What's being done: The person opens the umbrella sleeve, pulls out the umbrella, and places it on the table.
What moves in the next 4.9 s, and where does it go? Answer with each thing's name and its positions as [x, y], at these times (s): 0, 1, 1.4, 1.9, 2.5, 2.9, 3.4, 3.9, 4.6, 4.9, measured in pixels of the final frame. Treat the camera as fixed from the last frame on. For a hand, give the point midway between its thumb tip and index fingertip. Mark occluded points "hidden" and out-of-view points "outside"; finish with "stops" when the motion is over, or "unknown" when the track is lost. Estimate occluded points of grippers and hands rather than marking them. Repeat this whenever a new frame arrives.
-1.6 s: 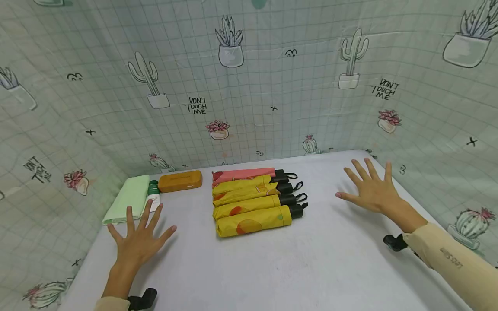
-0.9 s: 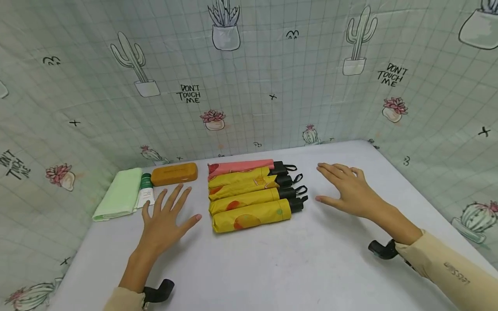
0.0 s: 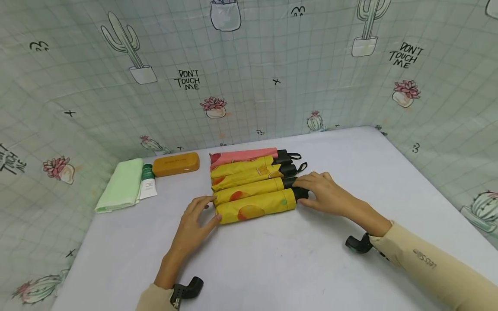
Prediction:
black and yellow folding umbrella: [300, 194] [300, 196] [302, 196] [306, 195] [308, 194] [305, 194] [306, 193] [309, 193] [311, 192] [314, 191]
right hand: [296, 194] [296, 196] [298, 195] [307, 193] [313, 191] [312, 186] [307, 190] [307, 191] [315, 187] [318, 186]

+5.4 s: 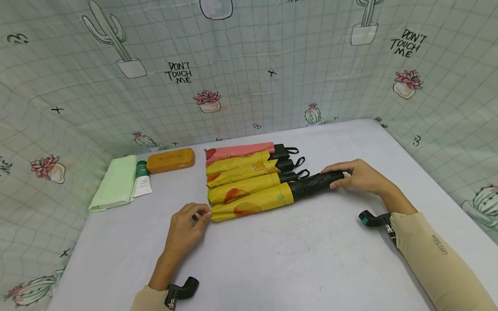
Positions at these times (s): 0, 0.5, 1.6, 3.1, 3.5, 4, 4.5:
black and yellow folding umbrella: [315, 185] [320, 183] [331, 181] [339, 183] [333, 183] stops
left hand: [213, 212] [214, 213] [214, 212] [210, 203] [215, 190] [216, 195] [215, 195]
right hand: [326, 178] [336, 175] [355, 172] [369, 174] [348, 151] [300, 163] [289, 173]

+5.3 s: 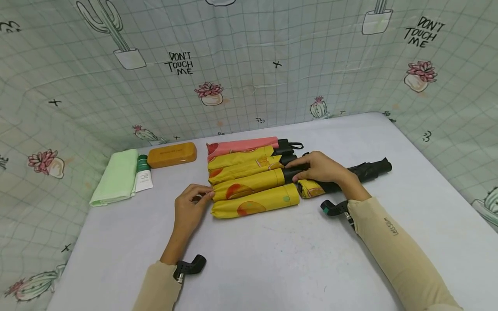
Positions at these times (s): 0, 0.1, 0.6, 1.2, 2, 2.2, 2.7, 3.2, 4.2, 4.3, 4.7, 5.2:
black and yellow folding umbrella: [292, 175] [293, 173] [295, 170] [299, 168] [303, 166] [307, 166] [314, 165] [320, 164] [331, 164] [333, 164] stops
right hand: [290, 174] [291, 173] [301, 167] [307, 164] [317, 159] [324, 158] [336, 157] [343, 155] [361, 152] [363, 153] [369, 152] [368, 155]

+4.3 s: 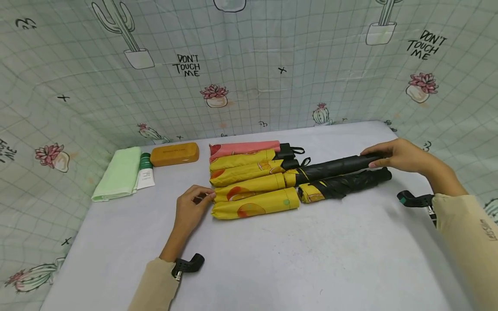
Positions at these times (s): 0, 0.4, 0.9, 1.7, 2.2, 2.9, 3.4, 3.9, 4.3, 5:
left hand: [217, 193] [217, 193] [217, 193] [215, 185] [219, 171] [219, 176] stops
right hand: [364, 159] [370, 158] [369, 162] [371, 167] [350, 152] [305, 154] [291, 162] stops

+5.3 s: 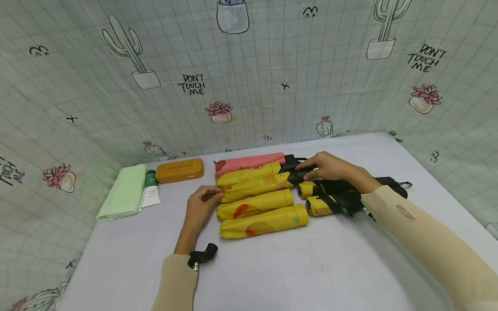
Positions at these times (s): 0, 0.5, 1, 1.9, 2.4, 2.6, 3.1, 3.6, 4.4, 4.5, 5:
black and yellow folding umbrella: [296, 176] [301, 176] [305, 175] [310, 174] [312, 172] [313, 172] [317, 170] [319, 170] [324, 169] [325, 168] [332, 168]
right hand: [300, 174] [303, 174] [311, 171] [324, 168] [328, 166] [329, 165] [336, 161] [340, 160] [347, 158] [349, 157] [360, 158]

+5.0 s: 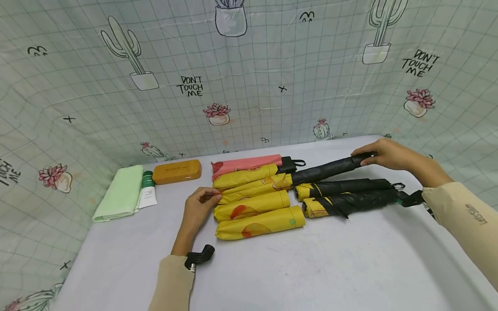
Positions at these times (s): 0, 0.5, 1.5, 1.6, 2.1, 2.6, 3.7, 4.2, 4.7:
left hand: [223, 193] [222, 194] [217, 181] [215, 177] [221, 181] stops
right hand: [356, 160] [365, 162] [359, 163] [353, 159] [321, 159] [295, 163] [281, 169] [288, 165] [292, 164]

